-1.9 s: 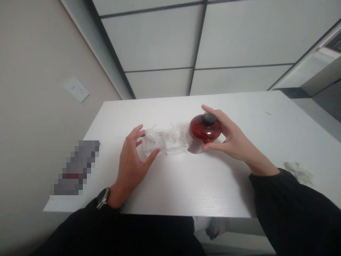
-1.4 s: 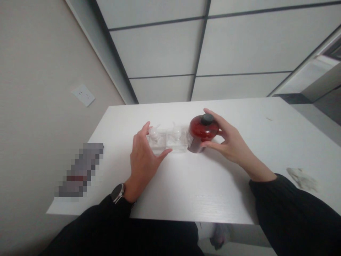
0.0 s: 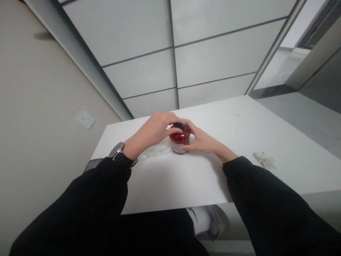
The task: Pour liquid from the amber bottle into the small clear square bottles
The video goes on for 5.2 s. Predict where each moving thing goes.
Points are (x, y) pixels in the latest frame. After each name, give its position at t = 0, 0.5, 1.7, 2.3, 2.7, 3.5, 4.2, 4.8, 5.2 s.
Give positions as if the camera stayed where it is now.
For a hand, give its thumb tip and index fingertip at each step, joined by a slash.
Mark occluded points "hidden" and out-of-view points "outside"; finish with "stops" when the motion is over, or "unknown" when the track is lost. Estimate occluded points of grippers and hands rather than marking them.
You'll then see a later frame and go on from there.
amber bottle: (179, 139) (180, 138) (180, 138) (181, 135) (181, 136) (184, 138) stops
black bottle cap: (178, 126) (179, 125) (174, 112) hidden hidden hidden (175, 134) stops
white pump dispenser: (138, 144) (138, 144) (138, 144) hidden hidden (141, 142) (128, 134) (132, 134) (129, 134)
left hand: (182, 130)/(188, 127) (182, 128)/(184, 125) (178, 117)/(177, 116) (181, 132)/(181, 129) (180, 126)/(181, 126) (146, 149)/(146, 132) (138, 137)/(138, 123) (141, 139)/(141, 126) (138, 137)/(137, 124)
right hand: (177, 149)/(173, 121) (179, 149)/(173, 123) (181, 150)/(175, 127) (183, 148)/(175, 126) (182, 149)/(175, 126) (180, 150)/(178, 128) (182, 151)/(182, 130) stops

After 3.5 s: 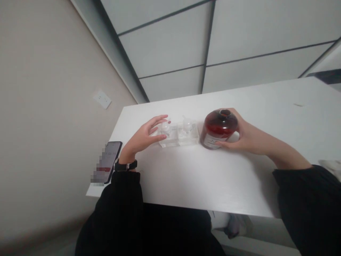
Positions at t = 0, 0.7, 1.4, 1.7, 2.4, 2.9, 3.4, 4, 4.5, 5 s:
white pump dispenser: (166, 128) (152, 117) (155, 118) (151, 116) (151, 116) (150, 118) (147, 118) (147, 119) (135, 116) (132, 112)
left hand: (169, 136)/(169, 116) (163, 122)/(163, 104) (166, 124)/(167, 109) (163, 121)/(161, 105) (163, 121)/(158, 101) (164, 123)/(158, 102) (162, 120)/(155, 101) (163, 122)/(155, 102) (152, 112)/(145, 101) (145, 110)/(140, 100)

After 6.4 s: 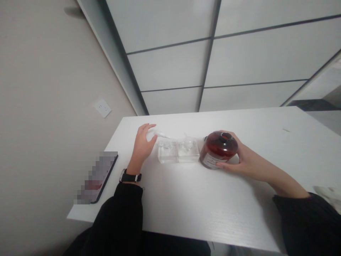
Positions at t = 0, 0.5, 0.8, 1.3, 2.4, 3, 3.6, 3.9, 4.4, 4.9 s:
white pump dispenser: (188, 142) (188, 142) (189, 141) (187, 139) (186, 134) stops
left hand: (155, 136)/(156, 127) (188, 148)/(186, 132) (191, 146)/(190, 134) (193, 144)/(191, 137) (188, 139)/(184, 120) (187, 139)/(182, 117) (185, 138)/(182, 118) (185, 137)/(183, 118) (187, 138)/(183, 118) (188, 138)/(183, 119)

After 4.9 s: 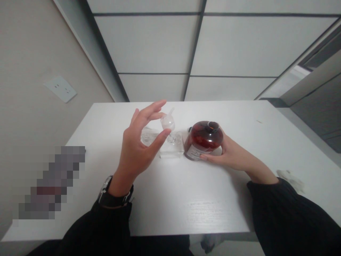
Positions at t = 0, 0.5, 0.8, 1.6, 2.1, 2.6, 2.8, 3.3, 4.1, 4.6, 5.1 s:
amber bottle: (204, 139) (204, 141) (204, 140) (204, 140) (201, 140) (200, 140) (200, 140) (205, 153) (203, 157) (208, 164) (208, 168)
clear square bottle: (149, 137) (149, 137) (149, 137) (149, 137) (149, 137) (149, 137) (149, 137) (149, 143) (148, 146) (145, 152) (146, 154)
white pump dispenser: (168, 123) (169, 125) (167, 122) (162, 119) (163, 90) (172, 115) (170, 120) stops
left hand: (170, 129)/(165, 105) (172, 128)/(165, 104) (170, 129)/(167, 107) (166, 127)/(159, 102) (168, 93)/(166, 82) (177, 122)/(174, 116) (176, 111)/(172, 107) (144, 152)/(133, 128) (150, 156)/(144, 132) (144, 164)/(140, 141) (145, 167)/(138, 142)
right hand: (196, 157)/(195, 129) (196, 157)/(194, 127) (196, 157)/(194, 127) (196, 157)/(194, 128) (196, 157)/(193, 126) (197, 157)/(193, 126) (198, 158)/(193, 128) (203, 180)/(193, 143) (197, 184)/(183, 148) (206, 197)/(187, 158) (270, 110)/(267, 138)

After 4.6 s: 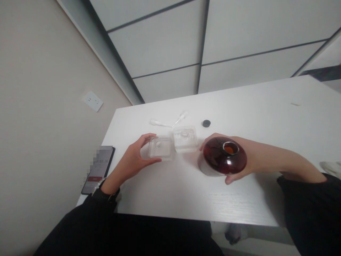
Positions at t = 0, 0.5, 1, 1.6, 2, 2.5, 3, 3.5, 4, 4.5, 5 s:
crumpled white tissue: (331, 169) (331, 169) (331, 169) (249, 174) hidden hidden hidden outside stops
left hand: (161, 157)/(156, 137) (162, 160)/(155, 139) (161, 156)/(153, 136) (161, 157)/(153, 135) (161, 157)/(155, 135) (161, 157)/(153, 134) (162, 159)/(155, 134) (162, 158)/(155, 134) (162, 160)/(156, 134) (162, 161)/(155, 135) (160, 165)/(155, 140)
right hand: (220, 187)/(201, 151) (289, 93)/(293, 125) outside/(340, 163) (235, 204)/(246, 170) (163, 242)/(168, 196) (306, 208)/(321, 174) (317, 162)/outside (199, 194)/(232, 160) (314, 152)/(321, 141) (298, 74)/(278, 100) (269, 176)/(217, 139)

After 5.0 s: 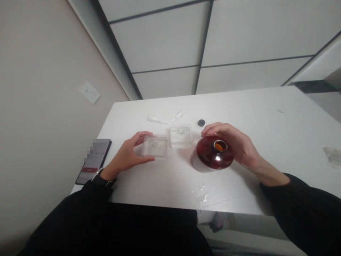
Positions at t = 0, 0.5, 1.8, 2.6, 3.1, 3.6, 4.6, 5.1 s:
amber bottle: (213, 154) (202, 164) (193, 168) stops
clear square bottle: (155, 146) (161, 155) (158, 164) stops
left hand: (156, 158)/(152, 135) (160, 174)/(154, 134) (161, 179)/(167, 142) (159, 174)/(173, 143) (161, 177)/(178, 143) (162, 178)/(179, 143) (161, 178)/(182, 144) (164, 178)/(184, 143)
right hand: (249, 166)/(209, 136) (217, 193)/(193, 147) (201, 193)/(182, 150) stops

